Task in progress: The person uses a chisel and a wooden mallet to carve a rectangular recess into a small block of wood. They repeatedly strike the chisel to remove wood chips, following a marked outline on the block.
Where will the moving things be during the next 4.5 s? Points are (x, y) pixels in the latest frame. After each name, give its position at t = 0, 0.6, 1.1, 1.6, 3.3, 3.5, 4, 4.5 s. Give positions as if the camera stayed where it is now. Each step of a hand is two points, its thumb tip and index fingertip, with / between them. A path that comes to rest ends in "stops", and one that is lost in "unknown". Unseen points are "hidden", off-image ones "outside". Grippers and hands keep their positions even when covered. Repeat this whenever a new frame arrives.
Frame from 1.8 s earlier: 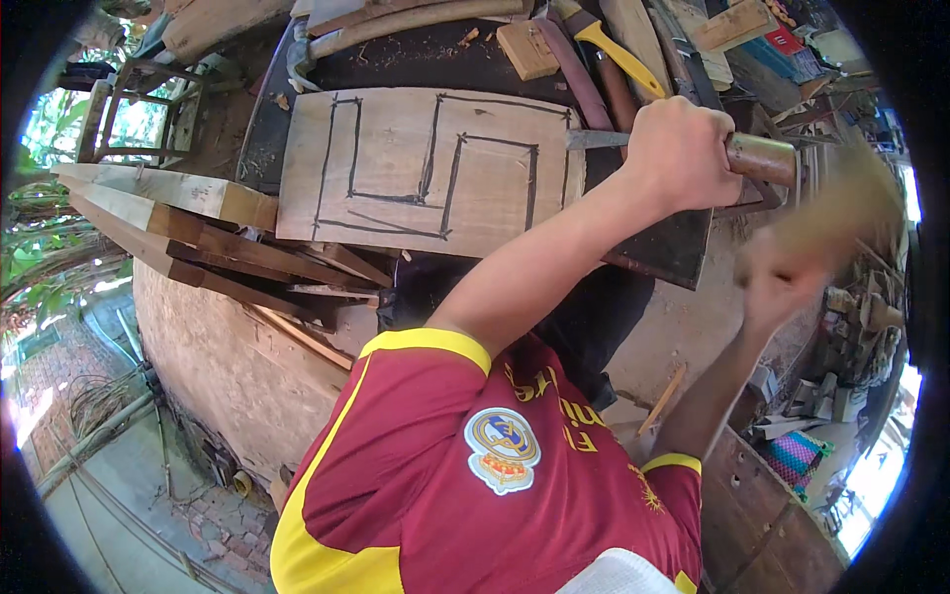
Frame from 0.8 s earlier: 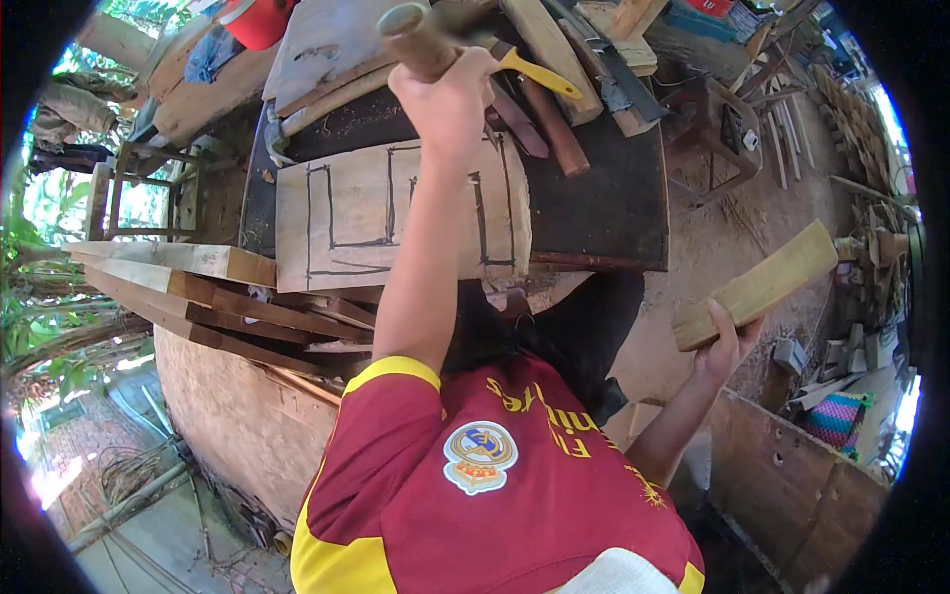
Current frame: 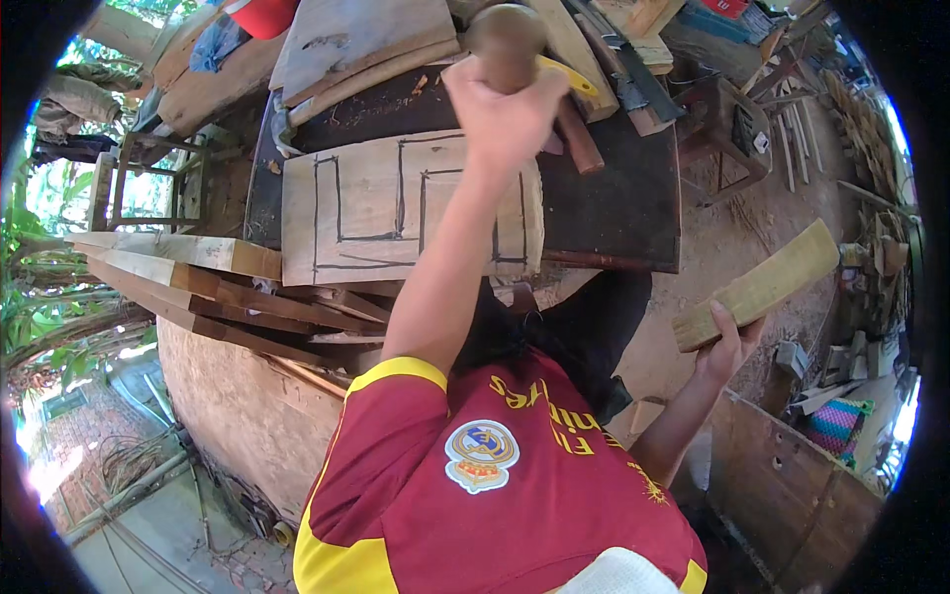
wooden-handled chisel: (506, 62) (626, 116) (631, 122) (635, 126) (626, 116) (636, 121) (625, 116) (632, 120)
wooden block mallet: (758, 285) (829, 265) (833, 260) (828, 261) (770, 139) (807, 192) (740, 141) (747, 214)
left hand: (557, 73)/(547, 87) (658, 120)/(637, 111) (663, 132)/(650, 120) (665, 137)/(652, 125) (660, 125)/(649, 116) (665, 128)/(652, 115) (654, 119)/(647, 108) (662, 125)/(650, 113)
right hand: (717, 307)/(749, 286) (792, 268)/(833, 242) (800, 254)/(849, 224) (796, 256)/(844, 230) (756, 187)/(789, 168) (767, 183)/(799, 175) (721, 206)/(757, 175) (707, 259)/(747, 231)

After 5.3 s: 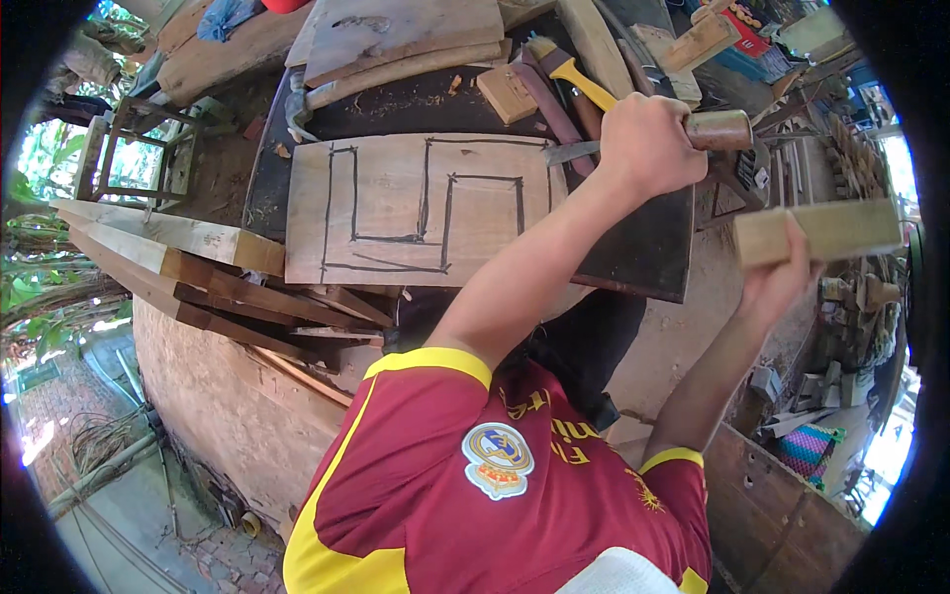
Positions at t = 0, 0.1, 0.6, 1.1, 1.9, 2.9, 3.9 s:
wooden-handled chisel: (656, 138) (648, 139) (649, 140) (657, 200) (382, 349) (348, 303) (576, 393)
wooden block mallet: (816, 232) (756, 145) (789, 179) (752, 309) (687, 338) (671, 322) (673, 342)
wooden board with black outline: (425, 208) (425, 208) (425, 208) (425, 208) (425, 208) (439, 203) (440, 223)
left hand: (686, 143)/(676, 132) (681, 141)/(673, 130) (679, 146)/(673, 136) (682, 217)/(672, 209) (389, 341)/(390, 314) (341, 296)/(336, 264) (614, 413)/(610, 402)
right hand: (774, 218)/(803, 209) (747, 208)/(779, 185) (755, 208)/(789, 191) (719, 303)/(746, 301) (645, 336)/(673, 349) (632, 325)/(662, 335) (636, 332)/(665, 338)

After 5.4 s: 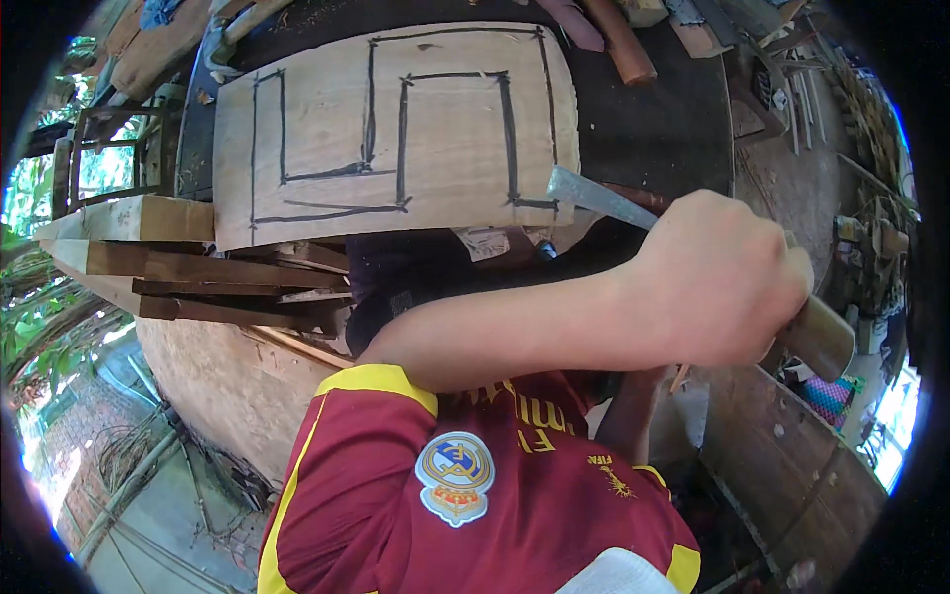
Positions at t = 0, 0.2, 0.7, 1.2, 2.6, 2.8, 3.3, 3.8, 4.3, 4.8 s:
wooden-handled chisel: (712, 264) (719, 245) (729, 214) (729, 218) (731, 214) (730, 214) (726, 221) (722, 209) (726, 209) (731, 215)
wooden block mallet: hidden hidden (731, 319) (741, 321) (742, 326) (744, 326) (853, 363) (847, 322) (847, 371) (853, 385)
left hand: (749, 313)/(754, 281) (762, 293)/(764, 260) (768, 251)/(766, 217) (771, 253)/(772, 225) (777, 256)/(771, 219) (775, 256)/(770, 219) (764, 254)/(760, 225) (762, 249)/(758, 218) (771, 246)/(765, 219) (772, 249)/(763, 223)
right hand: (674, 304)/(698, 285) (671, 312)/(699, 295) (671, 322)/(719, 282) (671, 326)/(720, 286) (675, 326)/(726, 287) (678, 325)/(728, 286) (851, 335)/(880, 341) (841, 294)/(876, 305) (845, 343)/(882, 352) (850, 353)/(890, 363)

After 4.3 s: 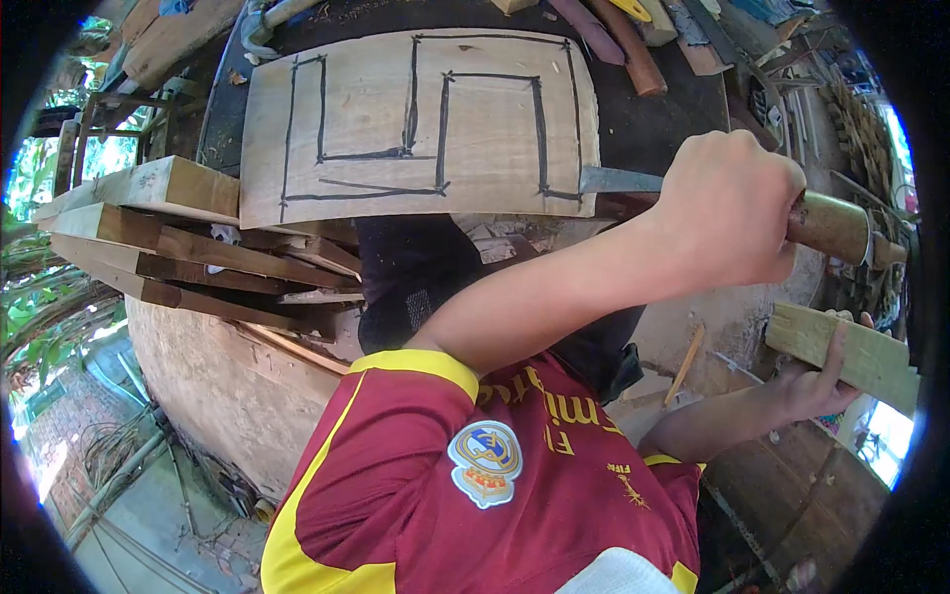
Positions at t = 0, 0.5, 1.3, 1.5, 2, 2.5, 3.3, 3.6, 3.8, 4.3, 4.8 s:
wooden block mallet: (843, 353) (850, 364) (845, 357) (845, 356) (843, 353) (842, 348) (833, 312) (832, 309) (827, 253) (822, 307) (799, 286)
right hand: (839, 327)/(875, 333) (845, 334)/(883, 341) (841, 326)/(880, 334) (840, 324)/(881, 330) (834, 324)/(874, 327) (838, 320)/(879, 323) (828, 289)/(857, 296) (818, 278)/(847, 284) (788, 274)/(826, 270) (796, 281)/(831, 285) (754, 290)/(805, 288)

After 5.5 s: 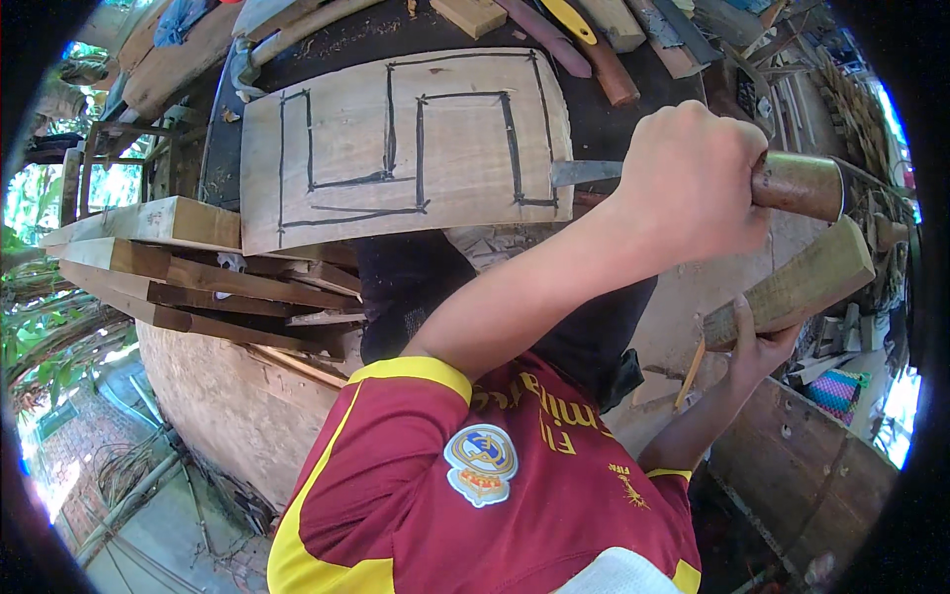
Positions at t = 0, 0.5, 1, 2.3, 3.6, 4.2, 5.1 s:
wooden-handled chisel: (704, 177) (702, 171) (700, 170) (694, 138) (692, 120) (692, 115) (689, 130)
wooden block mallet: (793, 285) (847, 297) (821, 203) (842, 162) (812, 227) (828, 226) (784, 169)
left hand: (741, 196)/(732, 174) (737, 186)/(728, 167) (737, 189)/(729, 168) (732, 153)/(722, 130) (738, 129)/(719, 111) (737, 125)/(718, 108) (728, 141)/(711, 124)
right hand: (744, 298)/(796, 288) (843, 267)/(869, 271) (776, 233)/(825, 218) (805, 192)/(841, 178) (764, 248)/(806, 227) (781, 245)/(826, 225) (756, 211)/(795, 192)

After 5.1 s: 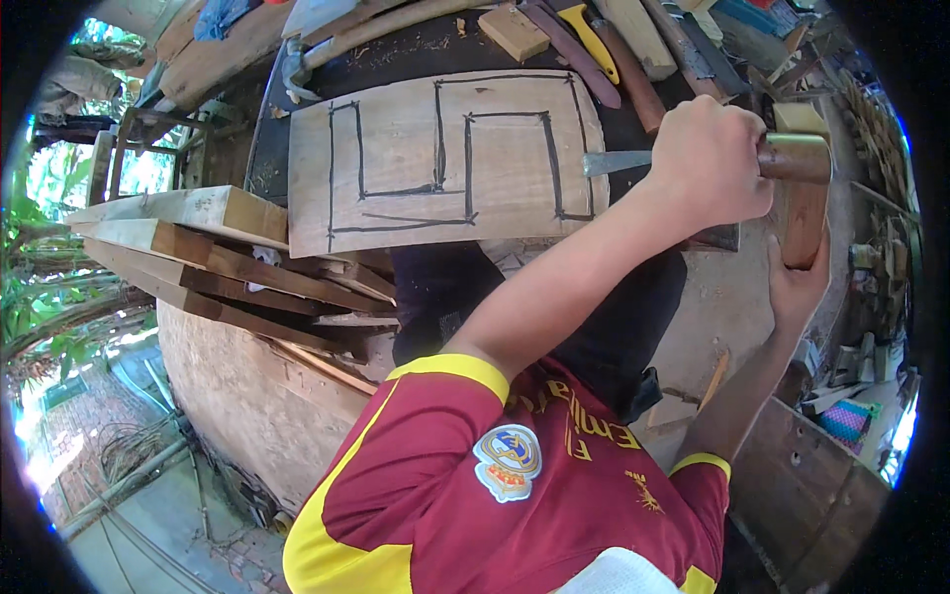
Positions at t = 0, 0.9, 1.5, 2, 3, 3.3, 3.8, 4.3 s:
wooden-handled chisel: (715, 159) (342, 246) (384, 81) (413, 114) (501, 285) (509, 292) (375, 271) (316, 226)
wooden block mallet: (803, 196) (632, 295) (597, 299) (564, 304) (575, 67) (493, 89) (679, 99) (706, 244)
wooden board with black outline: (448, 159) (448, 159) (441, 157) (474, 198) (538, 166) (511, 166) (511, 168) (492, 167)
left hand: (750, 170)/(735, 153) (385, 238)/(352, 226) (417, 114)/(389, 79) (442, 156)/(408, 117) (535, 299)/(519, 284) (532, 302)/(521, 280) (416, 267)/(421, 270) (346, 218)/(350, 224)
right hand: (776, 237)/(813, 218) (615, 348)/(632, 310) (601, 357)/(610, 316) (534, 374)/(532, 307) (625, 154)/(598, 47) (536, 141)/(512, 77) (656, 191)/(684, 133) (659, 281)/(687, 226)

